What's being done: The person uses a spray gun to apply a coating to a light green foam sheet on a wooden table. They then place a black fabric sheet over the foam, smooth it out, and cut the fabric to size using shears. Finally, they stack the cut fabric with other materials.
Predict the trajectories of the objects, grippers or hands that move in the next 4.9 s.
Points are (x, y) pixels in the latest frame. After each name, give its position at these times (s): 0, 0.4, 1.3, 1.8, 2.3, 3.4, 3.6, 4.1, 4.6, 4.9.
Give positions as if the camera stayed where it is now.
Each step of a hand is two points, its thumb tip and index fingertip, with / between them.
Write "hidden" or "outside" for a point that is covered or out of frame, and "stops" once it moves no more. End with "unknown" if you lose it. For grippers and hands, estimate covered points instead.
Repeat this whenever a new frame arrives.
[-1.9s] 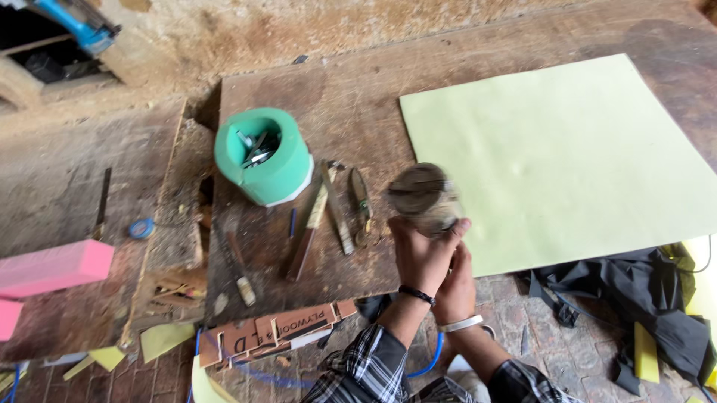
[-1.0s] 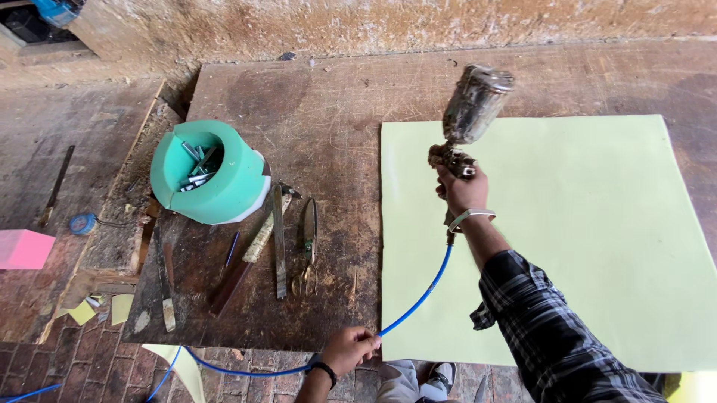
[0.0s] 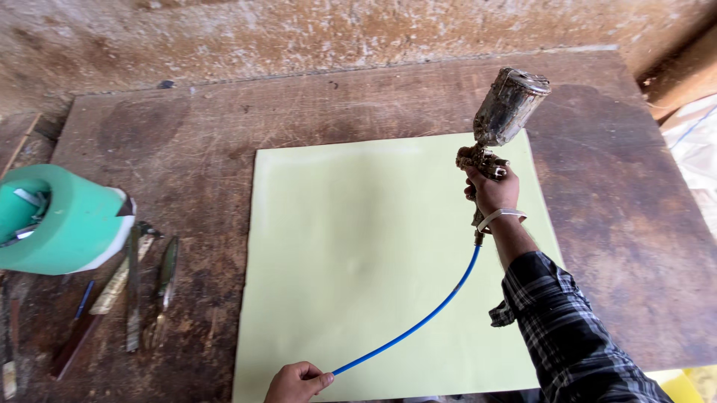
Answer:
metal spray gun: (495, 134) (600, 135) (657, 339) outside outside (318, 391) outside (354, 365) (412, 387) outside
blue air hose: (358, 362) (425, 355) outside outside outside outside outside outside outside outside
left hand: (332, 375)/(321, 384) (402, 367)/(389, 374) outside outside outside outside outside outside outside outside
right hand: (470, 168)/(479, 167) (565, 169)/(571, 171) (622, 367)/(626, 363) outside outside outside outside outside/(358, 378) outside outside

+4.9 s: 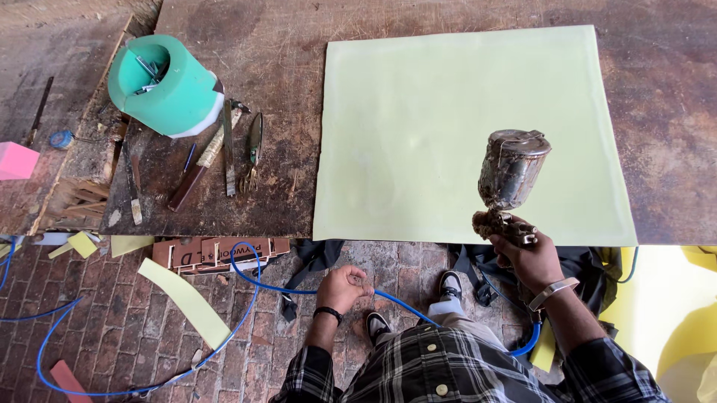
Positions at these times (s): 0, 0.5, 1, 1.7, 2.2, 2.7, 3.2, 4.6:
metal spray gun: (507, 196) (518, 80) (537, 31) (575, 162) (605, 60) (628, 116) (637, 127) (657, 190)
blue air hose: (387, 296) (384, 264) (395, 239) (420, 261) (411, 243) (431, 249) (442, 247) (438, 263)
left hand: (373, 293)/(362, 280) (366, 263)/(354, 256) (378, 241)/(365, 236) (408, 257)/(397, 242) (392, 242)/(380, 234) (416, 246)/(404, 233) (428, 244)/(417, 230) (427, 254)/(418, 238)
right hand: (493, 239)/(500, 220) (491, 132)/(502, 112) (507, 83)/(517, 67) (550, 213)/(554, 206) (561, 112)/(574, 93) (585, 162)/(596, 151) (594, 176)/(604, 161) (609, 229)/(610, 235)

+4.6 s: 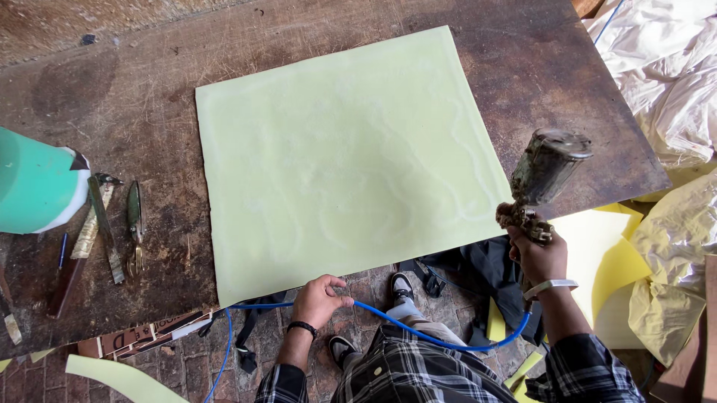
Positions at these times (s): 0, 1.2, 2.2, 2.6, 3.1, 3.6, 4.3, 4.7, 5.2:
metal spray gun: (536, 193) (320, 236) (40, 337) outside outside outside hidden hidden hidden
blue air hose: (367, 308) (331, 373) outside outside outside outside stops
left hand: (354, 302)/(342, 285) (297, 399)/(282, 383) outside outside outside outside/(72, 401) outside outside (490, 382)/(491, 376)
right hand: (512, 227)/(515, 230) (337, 274)/(339, 241) (93, 364)/(110, 351) (14, 359)/(26, 333) (27, 346)/(41, 313) (90, 332)/(105, 308) outside outside outside

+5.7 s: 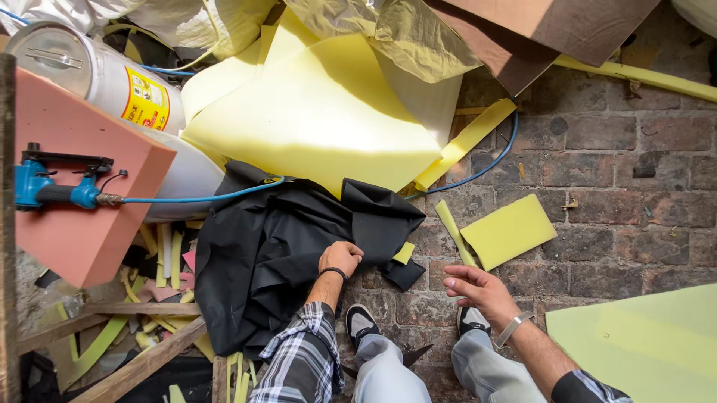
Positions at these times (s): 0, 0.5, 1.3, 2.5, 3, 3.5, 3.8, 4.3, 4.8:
black fabric sheet: (294, 252) (353, 345) outside outside outside outside outside outside outside
left hand: (360, 255)/(362, 252) outside unknown
right hand: (454, 280)/(449, 272) (421, 353)/(408, 350) unknown

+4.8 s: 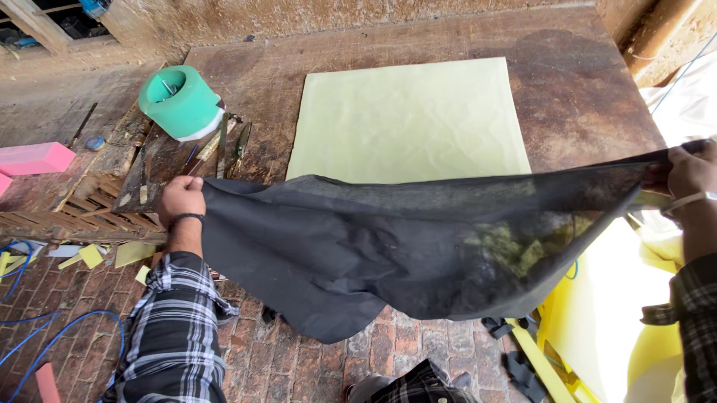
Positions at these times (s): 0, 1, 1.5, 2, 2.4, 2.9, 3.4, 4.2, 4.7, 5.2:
black fabric sheet: (403, 241) (424, 129) (420, 144) (415, 146) (398, 133) (398, 147) (393, 169) (391, 180) (419, 172) (419, 172)
left hand: (202, 179)/(198, 182) (264, 47)/(257, 47) (295, 86)/(284, 76) (307, 87)/(304, 85) (316, 94)/(307, 92) (295, 166)/(293, 174) (274, 205)/(278, 209) (259, 241)/(257, 245) (338, 174)/(334, 157) (345, 165)/(342, 148)
right hand: (694, 123)/(665, 124) (546, 46)/(553, 58) (507, 74)/(529, 77) (432, 91)/(460, 84) (336, 96)/(347, 84) (329, 126)/(335, 114) (323, 177)/(328, 164) (306, 203)/(311, 188) (348, 205)/(355, 194) (444, 262)/(455, 283)

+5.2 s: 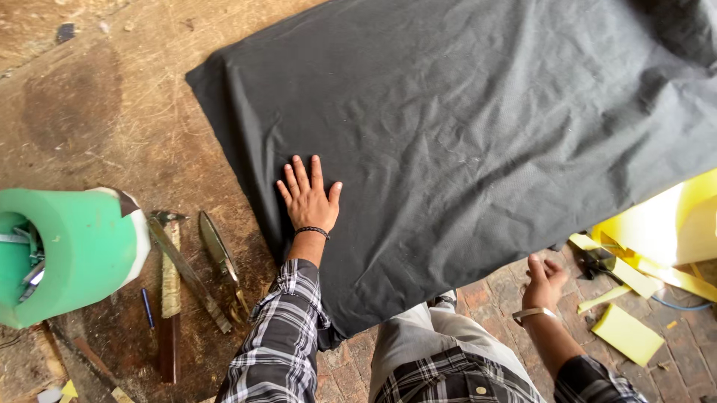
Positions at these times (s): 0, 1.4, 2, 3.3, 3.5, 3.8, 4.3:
black fabric sheet: (459, 146) (477, 125) (529, 50) (550, 66) (550, 63) (547, 49) (505, 27)
left hand: (345, 183)/(320, 155) (422, 170)/(408, 138) (607, 110)/(603, 75) (694, 129)/(689, 92) (708, 126)/(695, 89) (610, 89)/(590, 60) (534, 6)/outside
right hand: (534, 254)/(543, 260) (536, 227)/(533, 235) (698, 128)/outside (710, 107)/(689, 110) (700, 108)/(689, 108) outside outside

